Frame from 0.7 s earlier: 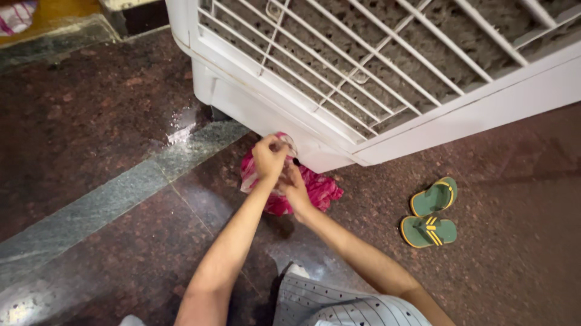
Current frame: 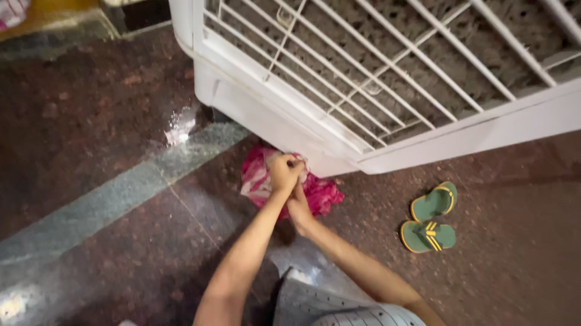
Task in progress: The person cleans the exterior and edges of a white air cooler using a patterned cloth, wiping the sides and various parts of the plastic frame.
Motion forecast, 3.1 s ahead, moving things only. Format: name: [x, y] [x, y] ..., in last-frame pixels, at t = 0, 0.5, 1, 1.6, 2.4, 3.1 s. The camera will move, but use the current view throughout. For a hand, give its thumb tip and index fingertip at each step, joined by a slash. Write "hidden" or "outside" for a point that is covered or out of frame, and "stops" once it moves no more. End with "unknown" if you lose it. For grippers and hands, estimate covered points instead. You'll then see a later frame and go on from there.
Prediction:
left hand: [304, 164]/[298, 163] [310, 160]/[304, 161] [315, 157]/[310, 152] [315, 162]/[313, 157] [310, 179]/[311, 177] [296, 159]/[291, 155]
right hand: [283, 199]/[290, 175] [279, 200]/[280, 187] [277, 208]/[272, 202] [280, 213]/[281, 202] [282, 217]/[280, 205] [280, 223]/[278, 206]

